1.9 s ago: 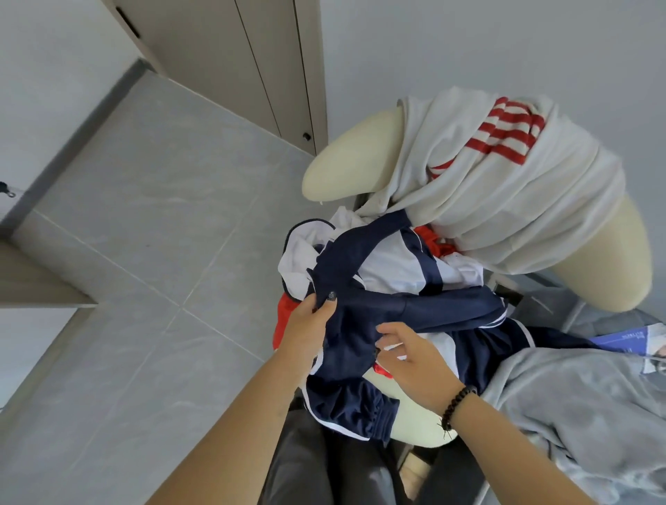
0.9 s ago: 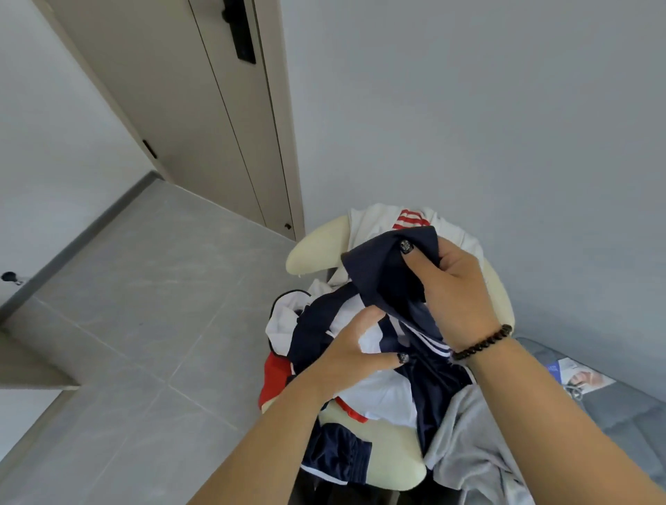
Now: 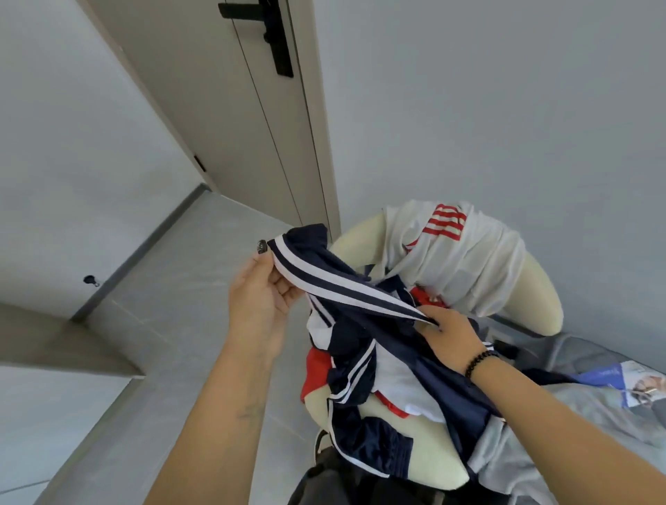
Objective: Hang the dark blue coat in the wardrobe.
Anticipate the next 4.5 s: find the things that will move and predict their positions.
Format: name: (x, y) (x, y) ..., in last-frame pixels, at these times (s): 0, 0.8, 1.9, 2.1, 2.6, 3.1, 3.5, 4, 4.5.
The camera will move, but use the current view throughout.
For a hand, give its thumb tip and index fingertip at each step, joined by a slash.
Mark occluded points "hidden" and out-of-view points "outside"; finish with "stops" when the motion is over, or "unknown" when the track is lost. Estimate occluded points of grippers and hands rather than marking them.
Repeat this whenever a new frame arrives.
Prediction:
dark blue and white coat: (380, 338) (385, 327) (407, 275) (406, 295) (422, 296) (435, 344) (423, 349) (412, 336) (413, 295)
left hand: (275, 251)/(294, 246) (346, 246)/(351, 239) (372, 273)/(370, 265) (364, 259)/(368, 211) (413, 249)/(423, 221) (354, 345)/(353, 338) (361, 321)/(345, 308) (361, 277)/(371, 276) (359, 175)/(378, 173)
right hand: (416, 321)/(404, 321) (417, 269)/(431, 222) (469, 176)/(483, 184) (480, 251)/(502, 260) (414, 284)/(431, 234) (484, 330)/(492, 320) (468, 340)/(476, 333) (455, 328)/(464, 323) (465, 281)/(475, 274)

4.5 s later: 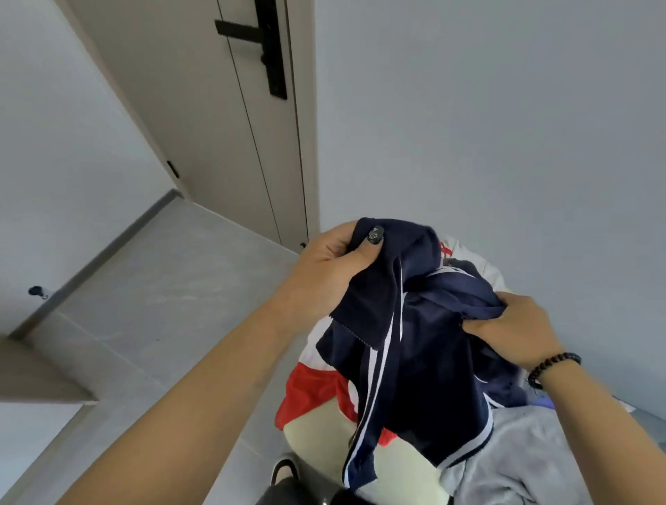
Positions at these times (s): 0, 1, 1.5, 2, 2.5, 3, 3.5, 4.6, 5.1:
dark blue and white coat: (421, 344) (370, 345) (148, 420) hidden hidden hidden hidden hidden hidden
left hand: (382, 232)/(400, 231) (302, 168)/(323, 157) unknown
right hand: (463, 323)/(472, 317) (325, 334)/(323, 279) (90, 210)/(98, 278) unknown

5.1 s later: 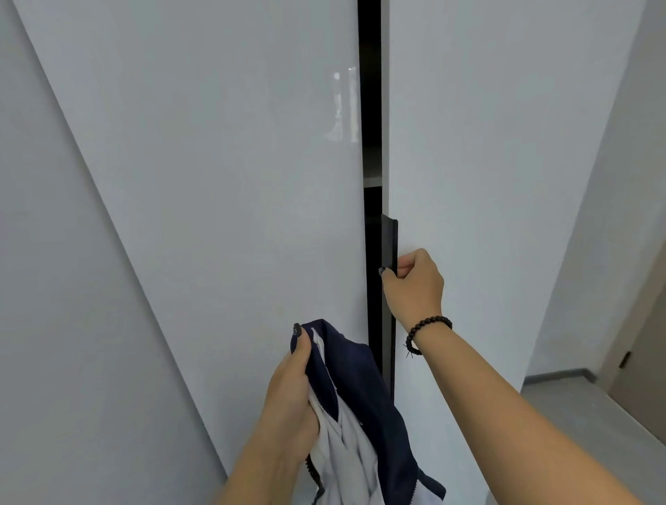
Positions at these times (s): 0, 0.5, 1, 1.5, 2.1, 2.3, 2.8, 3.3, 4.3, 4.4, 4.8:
dark blue and white coat: (359, 416) (446, 474) outside outside outside outside (453, 413) (469, 354) (390, 432) outside outside
white wardrobe door with black handle: (484, 239) (515, 251) (593, 254) outside (602, 333) stops
left hand: (306, 325)/(335, 330) (425, 326)/(447, 337) (572, 424)/(616, 446) outside outside (503, 382)/(516, 384) (377, 355)/(375, 353) (406, 285)/(410, 304) (338, 435)/(326, 432) (313, 443)/(314, 464) outside
right hand: (388, 266)/(397, 264) (470, 319)/(488, 318) outside outside outside/(664, 482) (584, 413)/(598, 432) (488, 311)/(499, 320) (459, 306)/(477, 296) (444, 421)/(441, 419) (443, 438)/(440, 443) outside

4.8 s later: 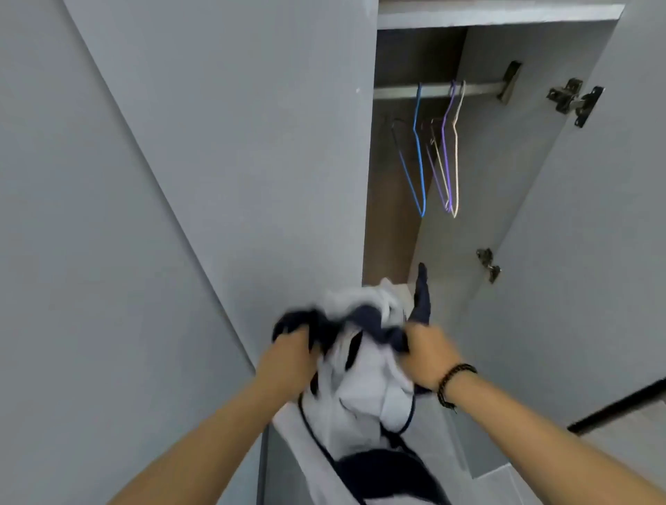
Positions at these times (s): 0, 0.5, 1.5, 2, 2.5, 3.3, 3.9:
dark blue and white coat: (359, 390) (393, 379) (428, 247) (402, 233) (402, 244) (416, 238) (430, 241)
peach clothes hanger: (453, 156) (453, 156) (453, 156) (443, 159) (442, 154) (463, 149) (481, 225)
left hand: (311, 333)/(306, 344) (320, 275)/(303, 305) (408, 197)/(415, 207) (392, 183)/(397, 198) (391, 189)/(392, 208) (408, 186)/(414, 201) (414, 183)/(419, 195)
right hand: (413, 337)/(408, 337) (487, 295)/(487, 293) (467, 195)/(468, 188) (439, 180)/(440, 183) (423, 182)/(423, 179) (472, 171)/(464, 161) (477, 226)/(476, 228)

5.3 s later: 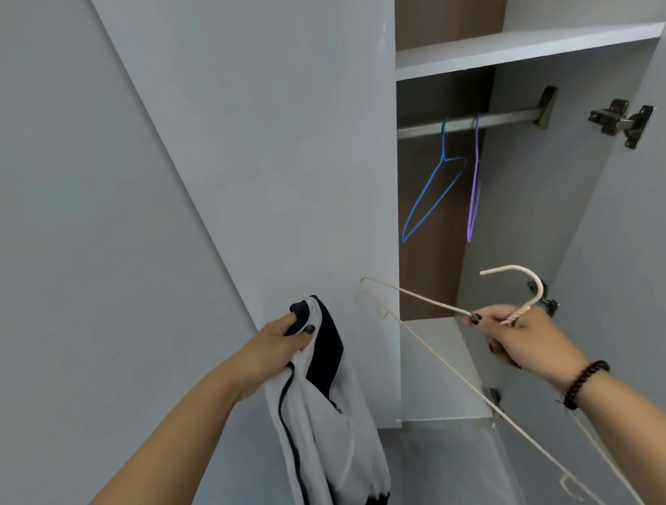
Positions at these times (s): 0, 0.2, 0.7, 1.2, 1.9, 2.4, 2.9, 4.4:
dark blue and white coat: (325, 406) (303, 411) (327, 398) (380, 388) (401, 372) (399, 384) (342, 388) (356, 372)
peach clothes hanger: (494, 359) (487, 350) (418, 340) (438, 334) (498, 337) (471, 319) (397, 277) (307, 273)
left hand: (313, 331)/(325, 321) (296, 330)/(304, 332) (329, 320)/(304, 335) (376, 305)/(357, 269) (386, 292)/(410, 292) (396, 309)/(378, 320) (315, 305)/(305, 323) (233, 316)/(253, 303)
right hand: (478, 319)/(463, 326) (462, 317)/(455, 331) (382, 319)/(382, 334) (403, 313)/(402, 325) (456, 312)/(453, 324) (426, 299)/(428, 305) (440, 313)/(435, 313) (427, 342)/(452, 325)

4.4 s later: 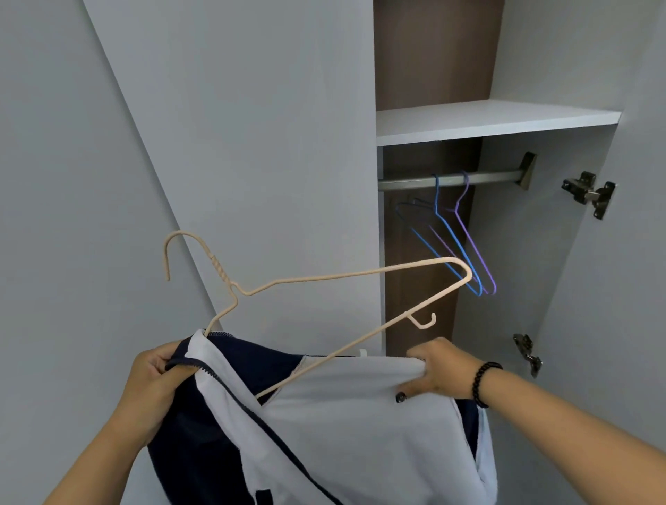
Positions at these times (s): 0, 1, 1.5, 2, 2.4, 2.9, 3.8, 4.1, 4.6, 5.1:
dark blue and white coat: (317, 427) (313, 428) (335, 428) (355, 418) (366, 405) (350, 411) (514, 350) (510, 333) (504, 314) (538, 371)
peach clothes hanger: (276, 323) (271, 347) (308, 338) (336, 303) (351, 291) (345, 298) (509, 251) (502, 255) (526, 251) (548, 284)
white wardrobe door with black handle: (271, 187) (271, 187) (271, 187) (271, 187) (271, 187) (271, 187) (271, 187) (271, 187) (302, 200) (283, 220)
left hand: (202, 359)/(220, 350) (201, 386)/(216, 379) (243, 368)/(243, 388) (289, 357)/(285, 382) (298, 336)/(301, 356) (282, 345)/(289, 344) (468, 317)/(484, 303) (467, 306)/(469, 277) (395, 261)/(398, 255) (378, 276)/(377, 264)
right hand: (394, 399)/(421, 382) (423, 304)/(433, 310) (434, 294)/(425, 284) (362, 359)/(386, 308) (398, 301)/(411, 308) (404, 313)/(428, 266) (524, 271)/(525, 279) (518, 272)/(519, 281) (537, 276)/(530, 277) (559, 316)/(552, 318)

